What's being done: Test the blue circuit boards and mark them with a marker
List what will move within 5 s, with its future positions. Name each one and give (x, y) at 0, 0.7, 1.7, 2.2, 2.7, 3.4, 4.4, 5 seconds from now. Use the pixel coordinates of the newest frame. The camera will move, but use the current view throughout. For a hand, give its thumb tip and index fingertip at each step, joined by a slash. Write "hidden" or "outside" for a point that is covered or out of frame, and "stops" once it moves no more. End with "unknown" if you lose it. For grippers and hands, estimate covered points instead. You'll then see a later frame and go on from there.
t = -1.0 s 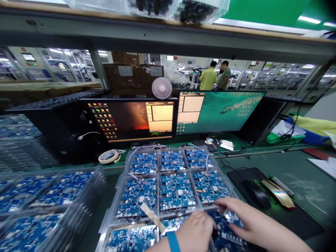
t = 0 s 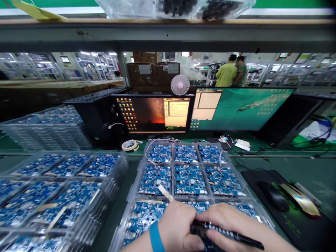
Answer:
black marker pen: (231, 235) (174, 179) (182, 182) (177, 201) (163, 181) stops
black marker cap: (197, 225) (167, 199) (160, 194) (159, 208) (151, 189) stops
white test cable: (148, 148) (148, 148) (148, 148) (148, 148) (147, 150) (155, 140) (157, 142) (154, 142)
left hand: outside/(194, 227) (176, 216)/(168, 203) (168, 210)/(164, 195) (161, 217)/(164, 215) (160, 199)/(151, 193) (162, 202)/(153, 195) (159, 198)/(153, 193) (159, 199)/(153, 193)
right hand: (213, 243)/(200, 234) (167, 175)/(164, 181) (173, 179)/(170, 188) (164, 194)/(155, 195) (157, 171)/(159, 173) (161, 146)/(163, 151) (161, 145)/(163, 149) (159, 147)/(162, 150)

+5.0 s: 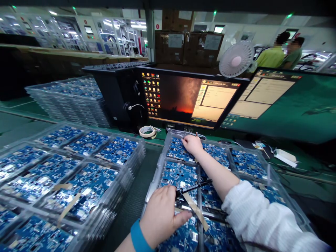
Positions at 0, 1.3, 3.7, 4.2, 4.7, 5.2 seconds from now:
black marker pen: (193, 187) (189, 180) hidden hidden (313, 216) (319, 220)
black marker cap: (178, 193) (177, 187) hidden hidden hidden (231, 186)
white test cable: (178, 133) (191, 132) stops
left hand: (193, 216)/(178, 199) (185, 199)/(176, 185) unknown
right hand: (182, 139)/(184, 143) (306, 213)/(301, 209) unknown

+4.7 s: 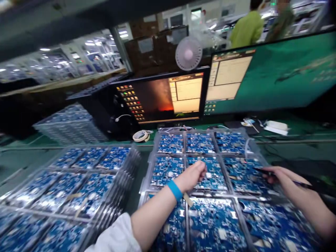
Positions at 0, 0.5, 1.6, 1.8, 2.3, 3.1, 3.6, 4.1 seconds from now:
black marker pen: (286, 179) (290, 182) (293, 181) (296, 180) (293, 180) (248, 173) (238, 178) (241, 191)
black marker cap: hidden (203, 169) (203, 167) (205, 166) (206, 166) (208, 171) (208, 176) (212, 190)
left hand: (206, 165)/(208, 174) (202, 162)/(207, 173) (201, 161)/(208, 173) (205, 164)/(209, 173) (208, 164)/(210, 174) (212, 174)/(212, 177) (217, 185)/(212, 180) (225, 204)/(219, 194)
right hand: (275, 170)/(267, 170) (275, 172)/(266, 171) (276, 171)/(267, 170) (280, 170)/(271, 171) (280, 172)/(272, 177) (239, 164)/(231, 171) (228, 169)/(222, 175) (218, 183)/(207, 170)

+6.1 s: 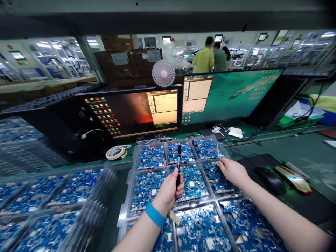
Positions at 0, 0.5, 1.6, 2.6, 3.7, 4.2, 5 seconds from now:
white test cable: (218, 148) (214, 129) (207, 130) stops
right hand: (219, 163)/(222, 168) (214, 138)/(217, 142) (204, 139)/(207, 142) (205, 139)/(207, 142) (248, 146)/(250, 148) (270, 171)/(269, 172) (222, 167)/(218, 158)

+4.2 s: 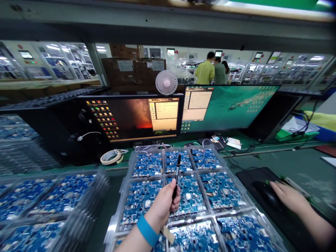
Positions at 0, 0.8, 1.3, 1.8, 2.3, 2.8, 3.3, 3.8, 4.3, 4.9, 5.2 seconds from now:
black marker pen: (177, 176) (181, 178) (198, 188) (201, 188) (208, 196) (214, 206) (197, 162) (164, 164) (168, 160) (166, 164) (162, 168)
black marker cap: (174, 193) (177, 196) (180, 198) (184, 199) (189, 206) (190, 212) (178, 190) (155, 182) (153, 183) (150, 180) (152, 179)
left hand: (176, 179)/(179, 193) (179, 182)/(182, 196) (191, 198)/(195, 202) (189, 197)/(193, 203) (195, 205)/(195, 212) (199, 215)/(194, 219) (180, 190)/(180, 196) (155, 185)/(154, 184) (155, 183)/(154, 183) (153, 181)/(153, 178) (152, 182)/(154, 181)
right hand: (270, 186)/(269, 188) (222, 180)/(217, 170) (186, 190)/(186, 197) (192, 189)/(188, 196) (193, 199)/(190, 204) (201, 209)/(189, 206) (189, 158)/(186, 162) (158, 161)/(156, 166) (162, 159)/(159, 163) (160, 162)/(158, 169) (153, 167)/(147, 173)

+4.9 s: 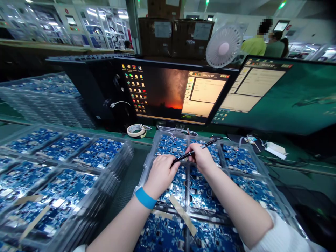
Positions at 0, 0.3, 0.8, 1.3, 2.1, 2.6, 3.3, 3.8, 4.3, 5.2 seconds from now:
black marker pen: (195, 150) (190, 153) (190, 153) (178, 147) (178, 145) (178, 146) (178, 145) (178, 145) (179, 145) (243, 209)
black marker cap: (175, 162) (177, 162) (178, 162) (172, 157) (171, 156) (171, 156) (172, 156) (171, 156) (171, 157) (212, 199)
white test cable: (176, 130) (176, 130) (176, 130) (178, 131) (195, 132) (190, 133) (189, 134) (183, 127) stops
left hand: (179, 163)/(178, 160) (178, 165)/(179, 164) (179, 164)/(180, 165) (172, 160)/(172, 163) (173, 158)/(172, 162) (173, 159)/(172, 163) (173, 159)/(172, 162) (173, 158)/(172, 161) (173, 159)/(173, 160) (213, 208)/(212, 205)
right hand: (189, 146)/(186, 153) (181, 150)/(172, 153) (180, 154)/(172, 153) (170, 137)/(173, 140) (206, 134)/(210, 141) (205, 138)/(209, 145) (201, 141)/(204, 145) (283, 177)/(281, 177) (289, 205)/(286, 204) (225, 206)/(219, 204)

